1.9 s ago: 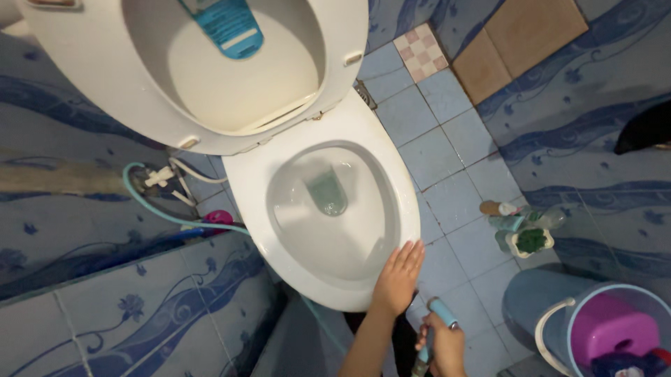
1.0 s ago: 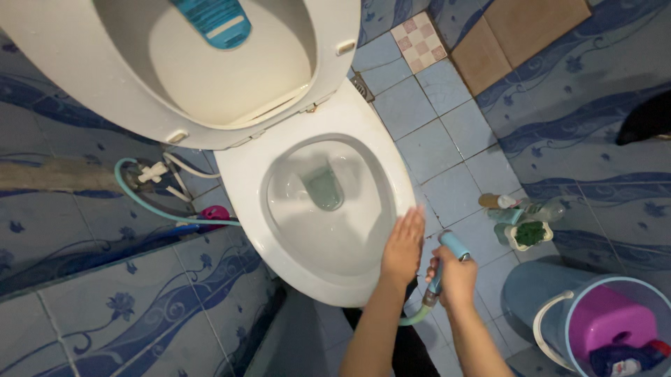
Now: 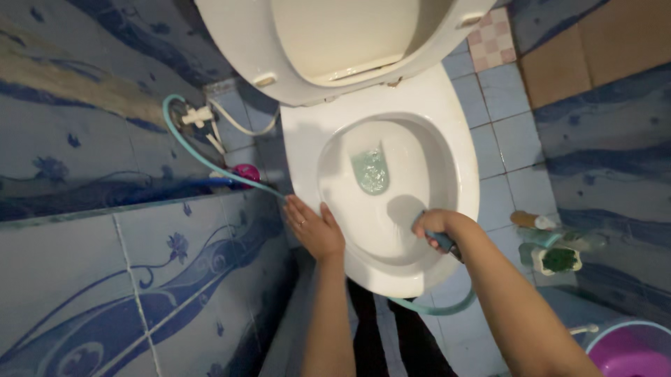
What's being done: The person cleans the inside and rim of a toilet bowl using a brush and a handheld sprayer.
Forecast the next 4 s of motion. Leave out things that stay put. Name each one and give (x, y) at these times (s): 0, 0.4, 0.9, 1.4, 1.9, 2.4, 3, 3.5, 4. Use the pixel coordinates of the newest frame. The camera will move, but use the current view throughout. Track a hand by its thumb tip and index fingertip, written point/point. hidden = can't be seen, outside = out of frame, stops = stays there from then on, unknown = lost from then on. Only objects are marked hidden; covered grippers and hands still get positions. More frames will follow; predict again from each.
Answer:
blue handheld sprayer with hose: (438, 238) (405, 243) (363, 214) (380, 168) (416, 183) (364, 180) (414, 226) (420, 193) (424, 190)
right hand: (417, 234)/(422, 235) (391, 245)/(397, 246) (355, 211)/(360, 214) (380, 156)/(380, 162) (424, 173)/(421, 180) (352, 176)/(353, 178) (406, 233)/(413, 224) (411, 196)/(428, 193) (415, 192)/(427, 194)

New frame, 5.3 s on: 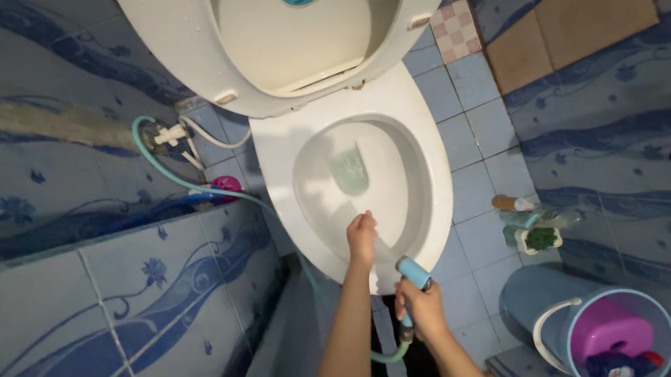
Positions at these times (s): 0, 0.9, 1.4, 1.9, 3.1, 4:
blue handheld sprayer with hose: (411, 286) (428, 223) (454, 244) (497, 254) (414, 327) (464, 340)
white toilet seat ring: (294, 31) (294, 31) (294, 31) (311, 10) (366, 158) (362, 195)
left hand: (366, 211)/(372, 223) (359, 166)/(367, 153) (335, 145)/(343, 133) (232, 88)/(162, 52) (332, 290)/(318, 251) (371, 292)/(384, 264)
right hand: (399, 283)/(401, 289) (416, 212)/(418, 218) (449, 226)/(447, 229) (488, 231)/(490, 231) (400, 320)/(397, 315) (453, 324)/(449, 332)

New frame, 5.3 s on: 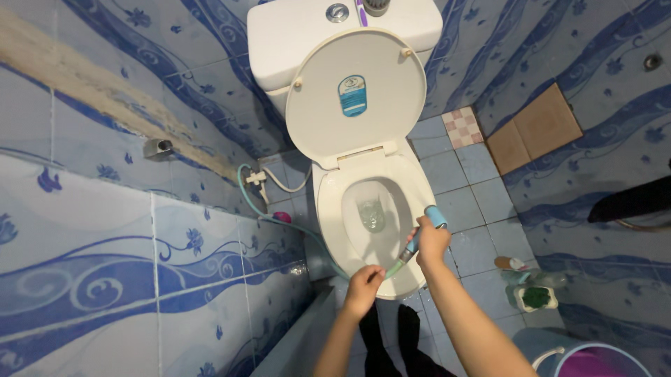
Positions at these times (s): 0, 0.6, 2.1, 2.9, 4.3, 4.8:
blue handheld sprayer with hose: (427, 227) (389, 237) (446, 296) (379, 256) (439, 295) (454, 258)
left hand: (383, 274)/(382, 272) (377, 288)/(380, 295) (412, 304)/(406, 286) (345, 234)/(327, 224) (417, 280)/(413, 257) (446, 223)/(443, 200)
right hand: (419, 219)/(418, 223) (379, 231)/(379, 236) (438, 289)/(439, 293) (371, 253)/(372, 259) (433, 291)/(432, 295) (448, 252)/(449, 255)

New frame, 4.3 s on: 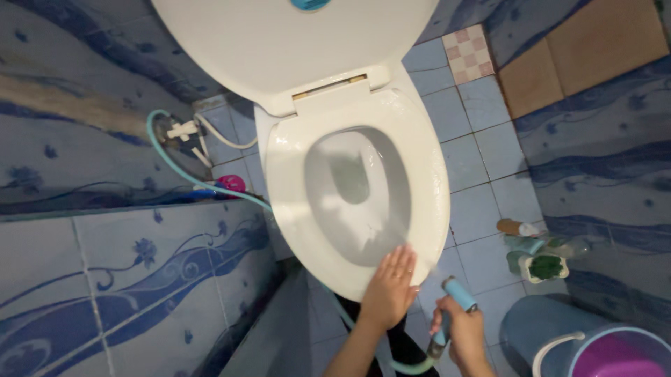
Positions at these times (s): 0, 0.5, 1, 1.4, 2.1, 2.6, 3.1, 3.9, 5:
blue handheld sprayer with hose: (451, 309) (477, 256) (483, 267) (477, 262) (418, 280) (473, 258) (459, 251) (422, 170) (343, 222)
left hand: (418, 288)/(412, 253) (463, 195)/(461, 161) (455, 203)/(445, 175) (446, 216)/(427, 191) (376, 206)/(380, 218) (323, 226)/(307, 209) (309, 212)/(259, 211) (286, 209)/(286, 226) (288, 203)/(300, 192)
right hand: (441, 302)/(439, 308) (468, 246)/(468, 250) (474, 256)/(472, 260) (465, 251)/(466, 256) (406, 274)/(407, 283) (465, 248)/(463, 253) (452, 237)/(452, 238) (413, 155)/(415, 161) (323, 214)/(329, 205)

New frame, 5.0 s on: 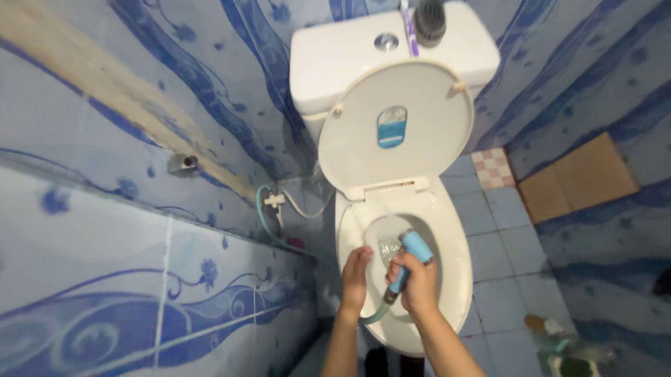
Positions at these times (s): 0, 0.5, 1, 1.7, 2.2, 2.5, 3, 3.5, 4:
blue handheld sprayer with hose: (408, 261) (409, 231) (447, 233) (449, 236) (412, 274) (435, 276) (425, 278) (418, 296) (470, 330)
white toilet lid with blue sticker: (394, 130) (394, 130) (394, 130) (394, 130) (394, 130) (394, 128) (396, 127) (398, 130) (416, 155)
left hand: (363, 253)/(368, 248) (368, 271)/(384, 289) (362, 266)/(378, 267) (323, 263)/(333, 261) (355, 206)/(348, 198) (343, 118)/(326, 100) (349, 102)/(347, 89) (350, 116)/(345, 97) (364, 156)/(361, 147)
right hand: (398, 255)/(401, 252) (398, 225)/(401, 227) (435, 222)/(438, 220) (444, 225)/(444, 232) (403, 269)/(402, 275) (429, 269)/(428, 274) (419, 274)/(417, 278) (411, 291)/(409, 294) (464, 318)/(463, 322)

